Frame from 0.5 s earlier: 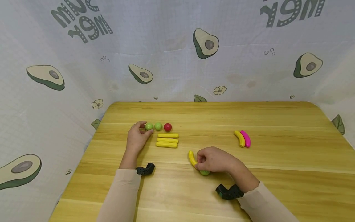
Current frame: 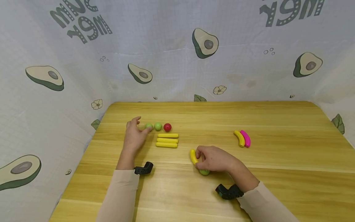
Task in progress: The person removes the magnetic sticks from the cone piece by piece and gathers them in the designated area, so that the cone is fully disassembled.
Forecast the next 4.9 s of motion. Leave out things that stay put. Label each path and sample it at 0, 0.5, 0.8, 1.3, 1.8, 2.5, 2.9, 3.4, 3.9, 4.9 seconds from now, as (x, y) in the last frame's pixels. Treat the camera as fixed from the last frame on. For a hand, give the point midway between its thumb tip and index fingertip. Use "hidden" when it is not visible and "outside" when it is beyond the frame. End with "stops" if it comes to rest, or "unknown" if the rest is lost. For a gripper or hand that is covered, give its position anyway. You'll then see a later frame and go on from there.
curved yellow magnetic stick: (194, 158) (200, 155) (206, 151) (208, 150) (207, 147) (205, 147) (217, 137) (254, 136) (251, 139) (251, 139)
green magnetic ball: (204, 170) (202, 170) (203, 165) (204, 164) (201, 160) (200, 160) (200, 161) (200, 162) (202, 161) (140, 118)
left hand: (151, 122) (153, 112) (174, 123) (203, 157) (208, 162) (209, 162) (208, 164) (209, 164) (209, 163) (146, 117)
right hand: (203, 164) (205, 155) (212, 153) (213, 149) (212, 145) (211, 145) (224, 135) (261, 132) (261, 135) (259, 135)

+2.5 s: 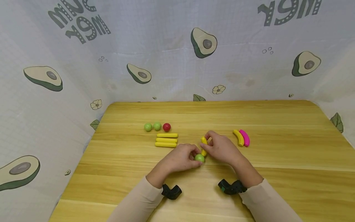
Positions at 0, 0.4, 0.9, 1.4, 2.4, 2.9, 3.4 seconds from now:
curved yellow magnetic stick: (204, 146) (216, 137) (253, 135) (250, 138) stops
green magnetic ball: (200, 159) (200, 161) (200, 161) (201, 161) (139, 118) (138, 127) (139, 128)
left hand: (208, 161) (208, 164) (208, 164) (209, 163) (145, 117) (142, 124) (142, 126)
right hand: (210, 144) (223, 134) (260, 131) (260, 134) stops

